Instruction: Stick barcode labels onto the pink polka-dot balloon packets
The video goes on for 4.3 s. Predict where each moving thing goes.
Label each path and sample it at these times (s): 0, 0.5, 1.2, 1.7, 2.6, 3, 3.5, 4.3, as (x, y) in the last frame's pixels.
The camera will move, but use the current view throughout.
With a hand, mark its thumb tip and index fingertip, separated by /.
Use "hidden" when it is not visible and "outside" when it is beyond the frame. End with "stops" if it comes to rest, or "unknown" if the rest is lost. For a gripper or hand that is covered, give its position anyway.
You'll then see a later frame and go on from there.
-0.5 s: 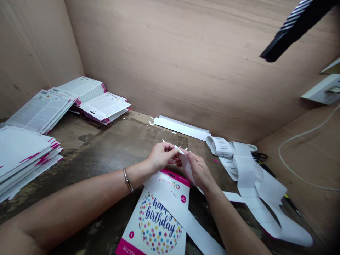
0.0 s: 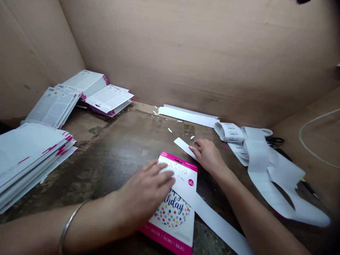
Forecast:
white paper strip: (205, 211) (198, 219) (195, 220) (189, 220) (195, 209) (196, 218) (203, 214) (188, 206)
white paper strip: (192, 153) (217, 179) stops
left hand: (167, 188)/(178, 181) (147, 184)/(153, 172) (155, 193)/(155, 170) (155, 195)/(158, 173) (164, 191)/(162, 186) (163, 201)/(159, 192) (162, 189)/(159, 195) (150, 214)/(157, 204)
right hand: (190, 146)/(194, 149) (189, 195)/(197, 197) (194, 203)/(198, 217) (189, 204)/(193, 218) (202, 214)/(207, 227) (208, 228)/(215, 242) (189, 204)/(188, 192) (170, 182)/(174, 194)

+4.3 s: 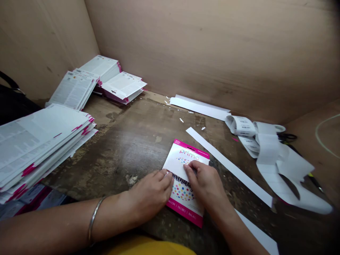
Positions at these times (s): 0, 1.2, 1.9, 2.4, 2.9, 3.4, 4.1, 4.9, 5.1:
pink polka-dot balloon packet stack: (184, 180) (182, 176) (182, 178) (183, 186) (195, 178) (186, 178) (182, 178) (182, 177) (180, 176)
white paper strip: (202, 186) (223, 196) (222, 175) (184, 183) (197, 176) (187, 170) (183, 173) (176, 168) (172, 166)
left hand: (167, 190)/(173, 183) (176, 159)/(169, 152) (179, 170)/(170, 156) (176, 176)/(166, 156) (171, 169)/(190, 183) (168, 160)/(166, 159) (171, 171)/(171, 175) (171, 162)/(167, 165) (167, 159)/(164, 163)
right hand: (186, 164)/(189, 175) (186, 186)/(182, 174) (190, 196)/(200, 176) (206, 191)/(191, 175) (214, 187)/(203, 170) (200, 182)/(191, 171) (208, 188)/(206, 179) (175, 199)/(179, 172) (166, 200)/(174, 168)

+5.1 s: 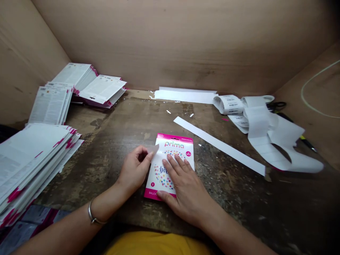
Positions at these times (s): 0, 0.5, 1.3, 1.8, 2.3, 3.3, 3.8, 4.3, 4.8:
pink polka-dot balloon packet stack: (172, 167) (173, 166) (173, 166) (173, 167) (172, 168) (195, 144) (195, 144) (173, 167) (174, 169)
white paper strip: (160, 160) (159, 160) (183, 164) (186, 165) (184, 164) hidden hidden (175, 165) (170, 162)
small barcode label: hidden hidden hidden hidden hidden hidden hidden (218, 170) (172, 160)
left hand: (154, 154)/(152, 158) (153, 154)/(149, 158) (161, 159)/(159, 163) (163, 160)/(160, 163) (165, 165)/(163, 166) unknown
right hand: (159, 194)/(163, 162) (157, 202)/(157, 164) (154, 207)/(156, 163) (161, 211)/(162, 168) (161, 210)/(161, 168) unknown

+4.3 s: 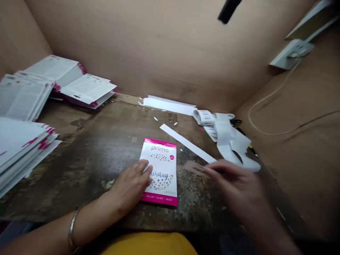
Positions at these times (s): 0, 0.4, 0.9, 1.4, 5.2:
small barcode label: (195, 168) (159, 161) (158, 163) (157, 164) hidden
left hand: (148, 176)/(152, 167) (150, 178)/(153, 169) (148, 178)/(152, 171) (149, 180)/(154, 173) (100, 92)/(98, 87)
right hand: (212, 170)/(210, 172) (162, 158)/(166, 164) (162, 162)/(163, 166) (165, 162)/(169, 155) unknown

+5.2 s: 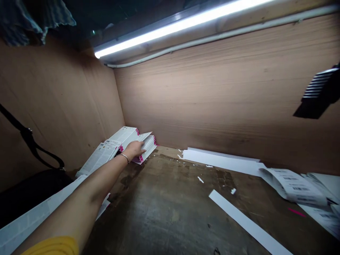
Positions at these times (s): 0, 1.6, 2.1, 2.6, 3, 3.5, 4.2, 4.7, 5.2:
pink polka-dot balloon packet stack: (142, 144) (145, 141) (145, 140) (229, 223) outside outside outside outside outside
white paper strip: (252, 227) (252, 227) (252, 227) (252, 227) (252, 227) (252, 227) (252, 227) (244, 221) outside
left hand: (145, 149)/(144, 145) (147, 147)/(147, 143) (148, 146)/(146, 142) (203, 212)/(217, 208) outside outside outside outside outside

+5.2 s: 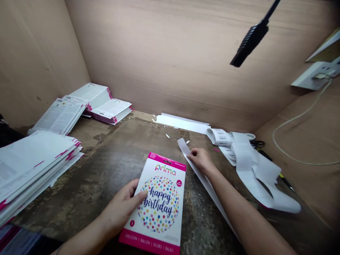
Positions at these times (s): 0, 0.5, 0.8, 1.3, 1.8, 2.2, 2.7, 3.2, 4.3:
pink polka-dot balloon packet stack: (158, 201) (156, 199) (158, 199) (155, 200) (154, 199) (154, 204) (161, 225) (158, 221) (175, 202)
white paper strip: (206, 183) (208, 171) (196, 192) (185, 196) (192, 220) (192, 215) (202, 217) outside (173, 230)
left hand: (152, 191)/(152, 184) (151, 188)/(149, 182) (148, 188)/(148, 185) (145, 190)/(146, 185) (145, 190)/(146, 187) (135, 180)/(144, 187) (149, 221)/(147, 200) (148, 210)/(148, 191) (145, 214)/(149, 196)
right hand: (187, 153)/(190, 155) (194, 153)/(198, 160) (175, 194)/(185, 204) (174, 200)/(173, 204) (167, 192)/(170, 204) (164, 194)/(176, 204) (188, 196)/(192, 205) (173, 240)/(175, 254) (176, 228)/(171, 227)

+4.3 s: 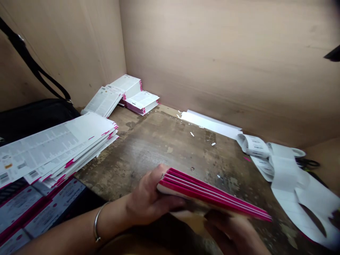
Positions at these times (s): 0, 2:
pink polka-dot balloon packet stack: (210, 198) (180, 197)
left hand: (180, 200)/(184, 185) (172, 184)/(171, 180)

